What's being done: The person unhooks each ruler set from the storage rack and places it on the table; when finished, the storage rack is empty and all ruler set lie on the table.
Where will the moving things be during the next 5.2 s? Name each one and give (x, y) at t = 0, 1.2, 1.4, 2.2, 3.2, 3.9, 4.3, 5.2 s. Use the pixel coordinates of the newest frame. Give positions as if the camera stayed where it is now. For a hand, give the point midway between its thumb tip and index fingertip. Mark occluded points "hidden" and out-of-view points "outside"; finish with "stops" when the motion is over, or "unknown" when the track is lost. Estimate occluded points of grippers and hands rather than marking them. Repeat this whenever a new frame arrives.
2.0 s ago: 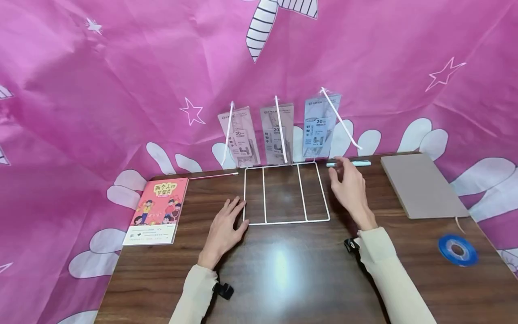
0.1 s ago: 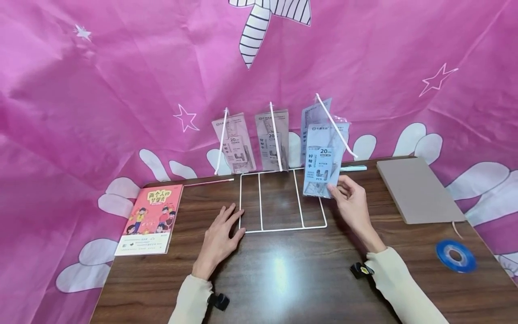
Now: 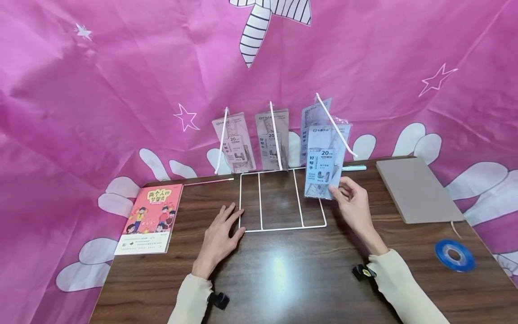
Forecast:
blue ruler set packet: (326, 161) (338, 185) (339, 187) (351, 202) (383, 198) (388, 198) (387, 202) (382, 208)
right hand: (337, 185) (349, 208) (351, 212) (361, 228) (398, 224) (409, 219) (409, 221) (408, 225)

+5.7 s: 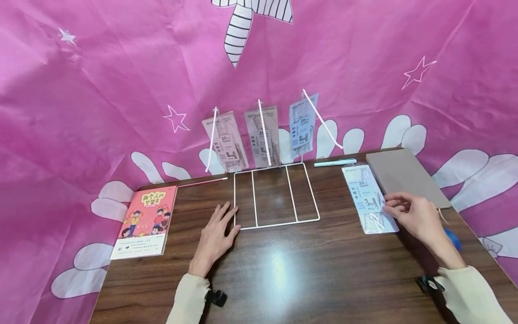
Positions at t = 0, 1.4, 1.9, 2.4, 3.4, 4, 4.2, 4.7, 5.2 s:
blue ruler set packet: (303, 126) (303, 126) (305, 127) (307, 133) (318, 159) (325, 173) (330, 177) (337, 188) (346, 197)
right hand: (393, 205) (316, 139) (312, 138) (319, 147) (331, 174) (341, 188) (346, 193) (354, 205) (363, 213)

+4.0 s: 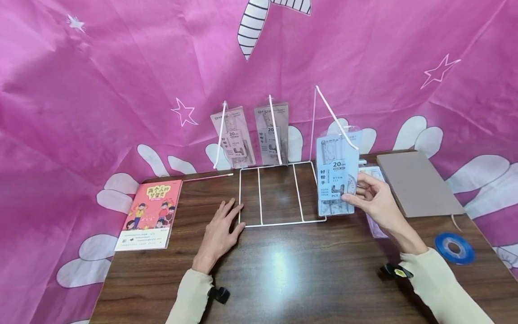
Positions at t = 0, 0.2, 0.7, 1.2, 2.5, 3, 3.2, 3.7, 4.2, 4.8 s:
blue ruler set packet: (337, 175) (342, 179) (350, 191) (360, 201) (348, 204) (347, 209) (346, 209) (338, 206) stops
right hand: (352, 190) (357, 196) (365, 209) (374, 218) (365, 215) (363, 218) (363, 216) (366, 208) (317, 170) (289, 144)

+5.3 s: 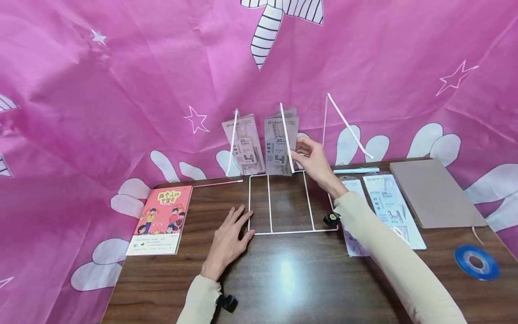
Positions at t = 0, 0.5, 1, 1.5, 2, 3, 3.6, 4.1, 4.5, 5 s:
gray-pink ruler set packet: (281, 146) (283, 160) (286, 177) (291, 193) (294, 206) (283, 235) (276, 261) (276, 271) (273, 278) (273, 281)
right hand: (294, 148) (298, 162) (304, 180) (309, 196) (313, 211) (296, 233) (279, 255) (274, 265) (272, 270) (269, 267)

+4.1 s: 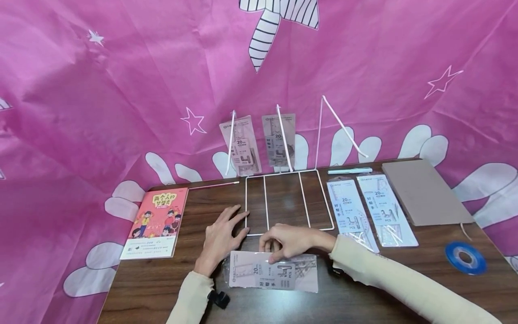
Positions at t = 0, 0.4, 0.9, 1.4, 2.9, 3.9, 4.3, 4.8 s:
gray-pink ruler set packet: (279, 143) (279, 143) (279, 143) (279, 143) (278, 144) (283, 168) (285, 180) (288, 195)
right hand: (271, 264) (270, 269) (267, 267) (281, 190) (289, 146) (294, 172) (296, 183) (300, 198)

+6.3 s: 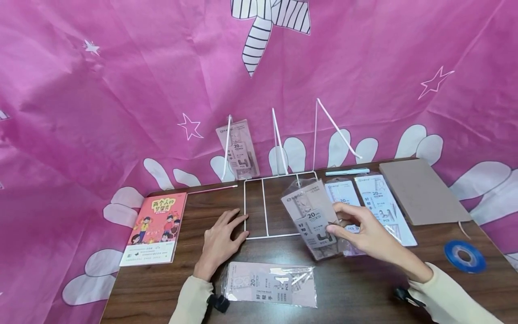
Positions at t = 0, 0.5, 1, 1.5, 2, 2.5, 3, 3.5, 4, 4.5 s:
gray-pink ruler set packet: (315, 221) (341, 247) (365, 273) (377, 282) (375, 284) (371, 293) stops
right hand: (333, 227) (354, 248) (368, 268) (376, 276) (373, 269) (365, 257) (332, 222) stops

